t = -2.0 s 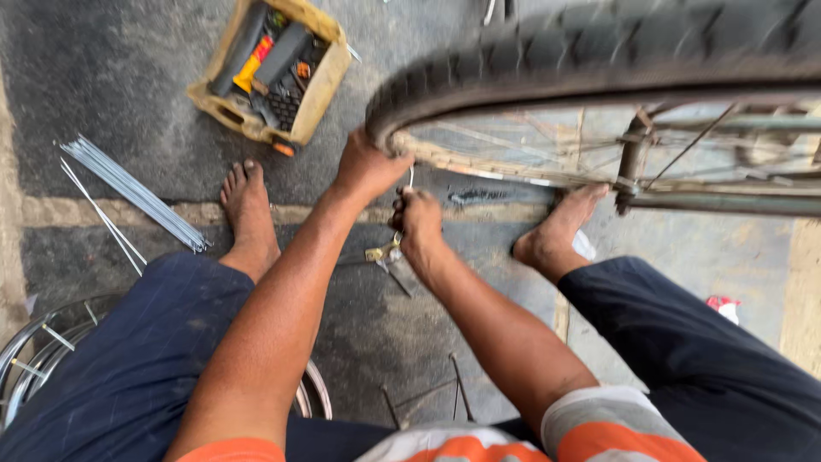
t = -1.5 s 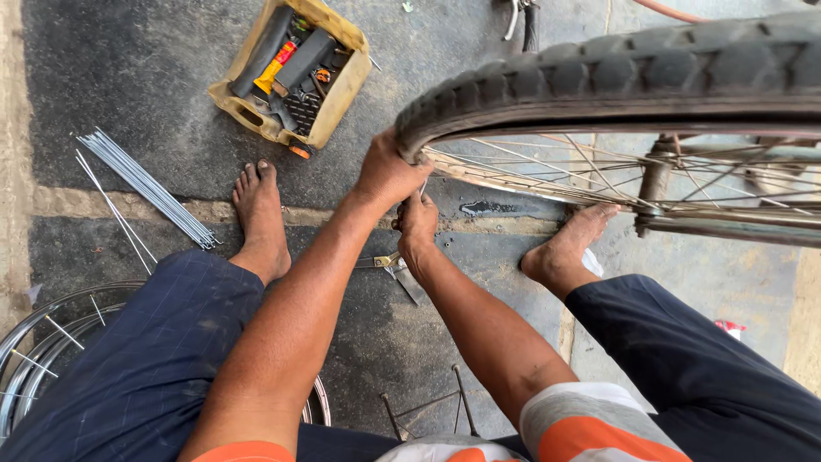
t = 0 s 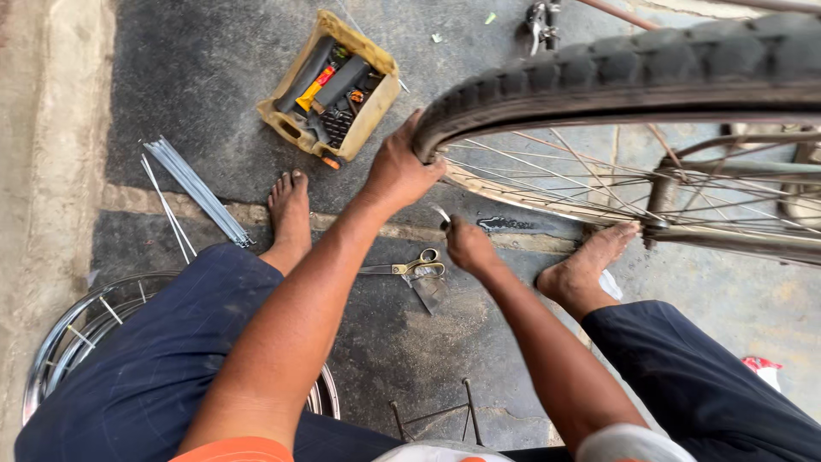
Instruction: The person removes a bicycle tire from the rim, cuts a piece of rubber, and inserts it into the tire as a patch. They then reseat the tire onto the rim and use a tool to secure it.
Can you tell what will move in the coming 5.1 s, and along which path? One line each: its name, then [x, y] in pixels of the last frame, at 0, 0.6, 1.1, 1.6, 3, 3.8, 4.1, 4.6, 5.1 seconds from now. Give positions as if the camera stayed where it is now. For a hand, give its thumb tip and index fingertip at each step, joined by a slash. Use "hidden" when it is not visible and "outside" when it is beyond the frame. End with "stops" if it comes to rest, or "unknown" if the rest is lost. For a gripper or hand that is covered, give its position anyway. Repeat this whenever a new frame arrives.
bicycle wheel with black tire: [629, 141] [637, 155] [636, 156] [621, 150] [726, 192] [705, 192] [702, 203] [738, 150] [814, 156]
flat steel spanner: [441, 214] [443, 202] [445, 188] [425, 200] hidden [528, 297] stops
left hand: [445, 162]/[430, 112] [445, 163]/[435, 114] [446, 162]/[440, 120] [441, 163]/[447, 115] [796, 152]/outside [574, 181]/[617, 97] [572, 184]/[609, 103] [598, 26]/outside outside
right hand: [452, 227]/[455, 228] [469, 189]/[471, 184] [445, 191]/[444, 199] [413, 185]/[409, 197] [506, 255]/[509, 255] [652, 174]/[724, 51] [666, 169]/[739, 72] [772, 2]/outside [656, 56]/[696, 15]

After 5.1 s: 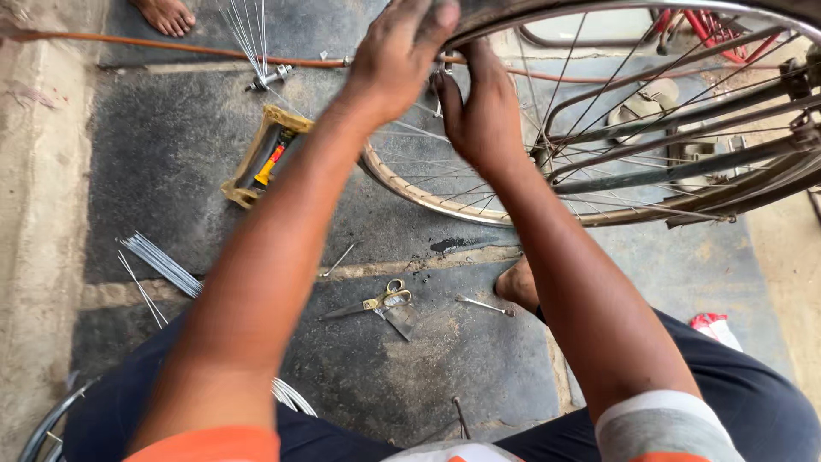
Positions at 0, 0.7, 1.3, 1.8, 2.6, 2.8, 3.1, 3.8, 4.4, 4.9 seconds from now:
bicycle wheel with black tire: [564, 115] [549, 116] [555, 114] [558, 108] [570, 125] [567, 131] [574, 122] [563, 122] [552, 137] [530, 159]
left hand: [459, 17]/outside [413, 73]/[406, 27] [424, 67]/[416, 26] [424, 64]/[413, 26] [424, 75]/[417, 27] [422, 77]/[415, 27] [428, 75]/[419, 30] [430, 90]/[414, 43] [437, 85]/[419, 56] unknown
right hand: [444, 78]/[452, 48] [428, 89]/[444, 68] [428, 94]/[443, 64] [441, 84]/[454, 74] [428, 87]/[446, 66] [439, 86]/[447, 78] [429, 87]/[447, 70] [428, 96]/[434, 83] [439, 86]/[437, 87] [461, 286]/[463, 281]

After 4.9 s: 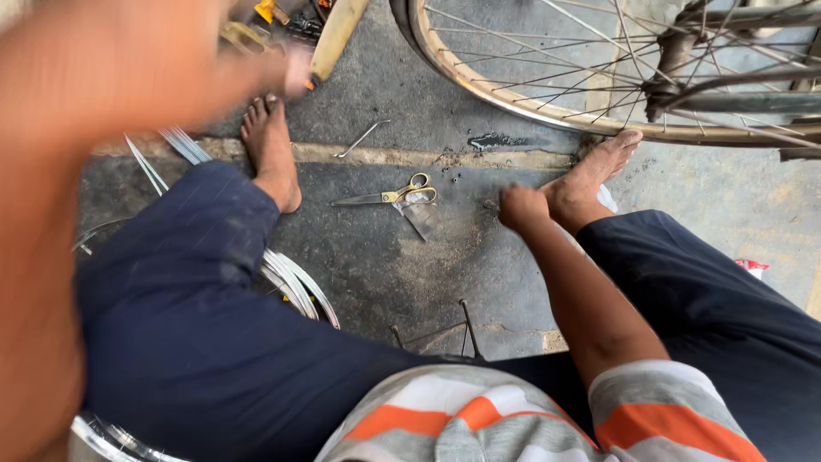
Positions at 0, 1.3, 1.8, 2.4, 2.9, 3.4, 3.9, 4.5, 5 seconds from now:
flat steel spanner: hidden outside [330, 4] [337, 10] stops
thin bent steel tire lever: [362, 139] [309, 6] [317, 10] [326, 15] stops
small tire valve pin: hidden hidden hidden hidden [355, 130] [434, 85] outside outside outside
right hand: [503, 206]/[505, 200] [332, 10]/[347, 18] [465, 161]/[469, 156] [445, 160]/[445, 155] [363, 136]/[361, 121] [455, 98]/[456, 99] outside outside outside

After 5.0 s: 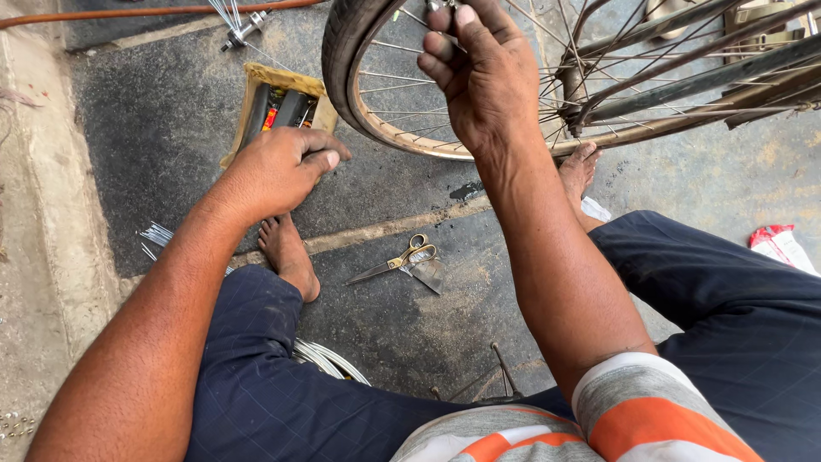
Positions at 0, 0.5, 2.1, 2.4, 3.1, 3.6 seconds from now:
brass-handled scissors: [396, 262] [396, 262] [396, 262] [396, 262] [338, 195] [235, 149]
left hand: [337, 160]/[345, 155] [338, 174]/[343, 161] [334, 195]/[336, 173] [323, 193]/[320, 167] [239, 206]/[237, 188] [242, 214]/[238, 191]
right hand: [469, 13]/outside [463, 1]/outside outside unknown

